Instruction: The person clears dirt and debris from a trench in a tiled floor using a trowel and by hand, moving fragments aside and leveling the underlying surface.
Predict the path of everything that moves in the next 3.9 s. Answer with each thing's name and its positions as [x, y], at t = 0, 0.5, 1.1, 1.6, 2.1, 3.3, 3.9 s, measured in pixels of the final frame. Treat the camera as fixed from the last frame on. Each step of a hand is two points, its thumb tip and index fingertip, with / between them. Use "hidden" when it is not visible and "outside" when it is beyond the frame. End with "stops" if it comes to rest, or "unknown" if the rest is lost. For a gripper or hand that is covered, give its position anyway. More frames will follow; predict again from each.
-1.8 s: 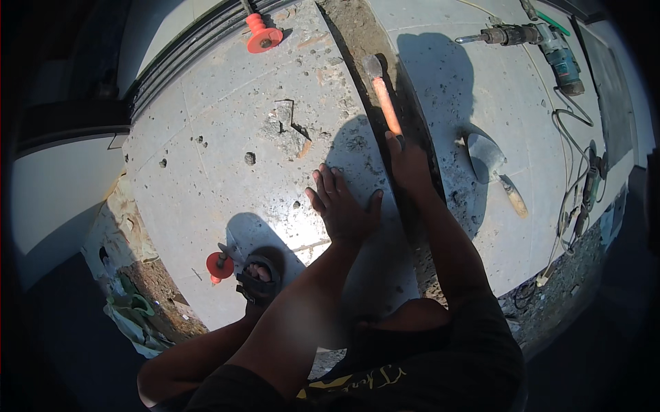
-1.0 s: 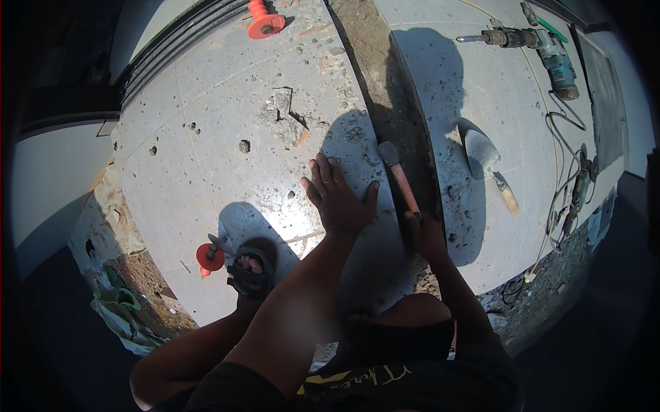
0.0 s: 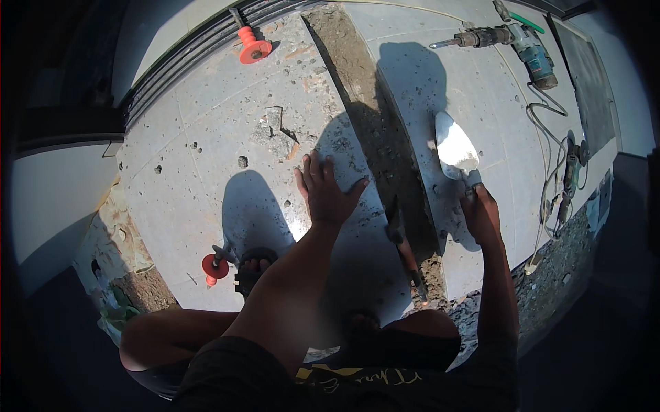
pointed steel trowel with wooden handle: [462, 160] [387, 145] [391, 141] [384, 126] [375, 125] [374, 77] [368, 66]
right hand: [460, 197]/[470, 190] [390, 173]/[401, 164] [387, 178]/[394, 169] [375, 159]/[385, 148] [376, 163]/[380, 157] [374, 116]/[383, 109] [374, 119]/[382, 104]

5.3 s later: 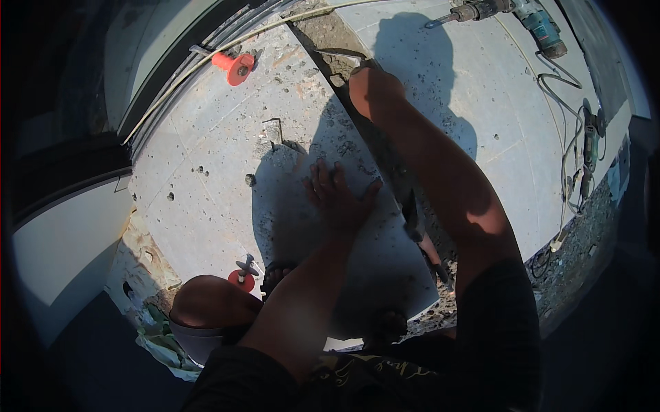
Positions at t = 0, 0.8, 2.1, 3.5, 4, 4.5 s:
hatchet with orange and black handle: [429, 248] [429, 248] [429, 248] [393, 116] [384, 133] [382, 134]
pointed steel trowel with wooden handle: [353, 57] [379, 107] [504, 200] [498, 178] stops
left hand: [377, 186]/[336, 166] [376, 186]/[334, 166] [361, 173]/[320, 150] [306, 79]/[297, 57] [299, 75]/[291, 56] [297, 73]/[292, 52]
right hand: [363, 92]/[366, 89] [412, 149]/[410, 137] [489, 239]/[498, 228] [389, 136]/[402, 145] [380, 146]/[385, 149] [386, 151]/[393, 156]

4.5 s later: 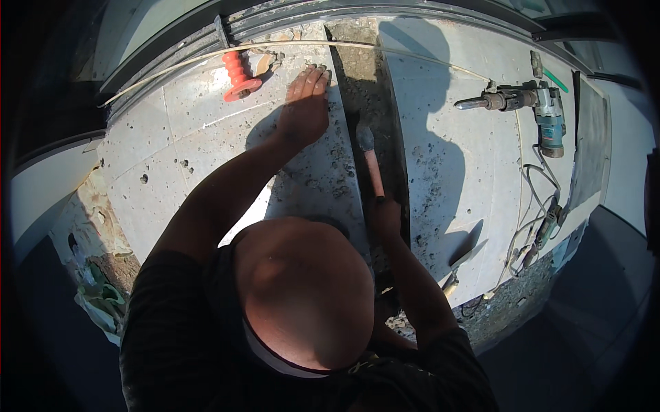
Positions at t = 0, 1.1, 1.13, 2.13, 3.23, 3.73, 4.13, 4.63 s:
hatchet with orange and black handle: [376, 179] [399, 152] [404, 149] [406, 134] [386, 157] [378, 159] [401, 168] [395, 173]
right hand: [374, 194]/[377, 198] [389, 177]/[396, 182] [390, 173]/[397, 178] [396, 160]/[407, 174] [394, 171]/[399, 182] [376, 174]/[381, 195] [388, 181]/[382, 194] [386, 183]/[378, 198]

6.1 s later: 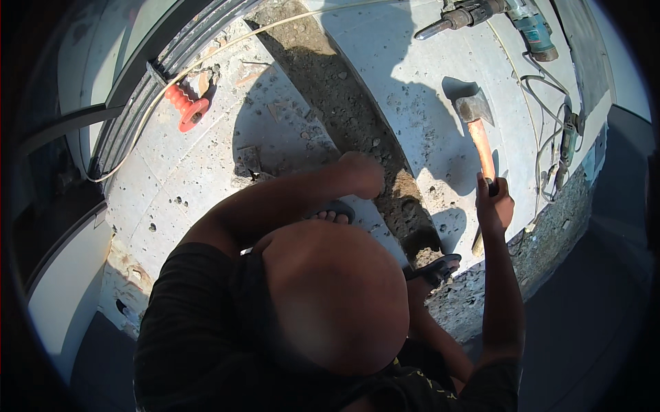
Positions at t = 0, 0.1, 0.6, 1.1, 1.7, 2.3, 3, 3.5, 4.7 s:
hatchet with orange and black handle: [485, 154] [475, 146] [461, 145] stops
pointed steel trowel with wooden handle: [478, 237] [478, 237] [478, 237] [499, 191] [368, 118] [389, 154] [384, 155] [354, 89] [418, 230]
left hand: [369, 188]/[366, 184] [373, 157]/[358, 144] [359, 147]/[340, 111] [369, 140]/[355, 144] [308, 88]/[313, 78] [312, 82]/[316, 59] [281, 89]/[293, 83] [294, 98]/[303, 73] [297, 100]/[304, 91]
right hand: [480, 175]/[490, 188] [471, 167]/[483, 176] [467, 172]/[479, 173] [481, 228]/[486, 235] [364, 155]/[379, 147] [387, 180]/[398, 168] [400, 183]/[396, 172] [367, 144]/[375, 120] [445, 262]/[450, 248]

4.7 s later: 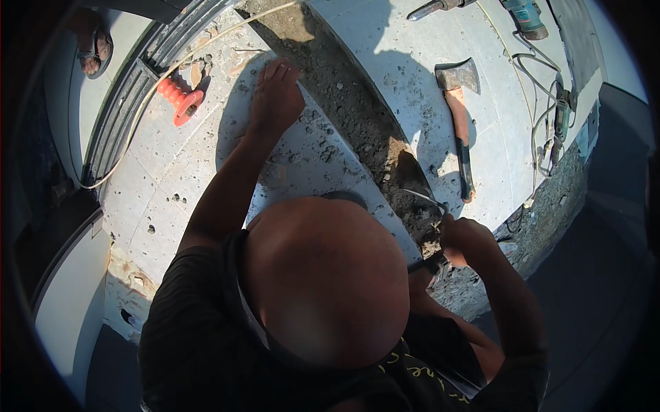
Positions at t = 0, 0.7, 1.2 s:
pointed steel trowel with wooden handle: [430, 201] [421, 180] [388, 136]
left hand: [292, 85]/[299, 75] [289, 86]/[293, 63] [283, 86]/[286, 58]
right hand: [451, 239]/[454, 224] [452, 205]/[448, 194] [418, 163]/[413, 150]

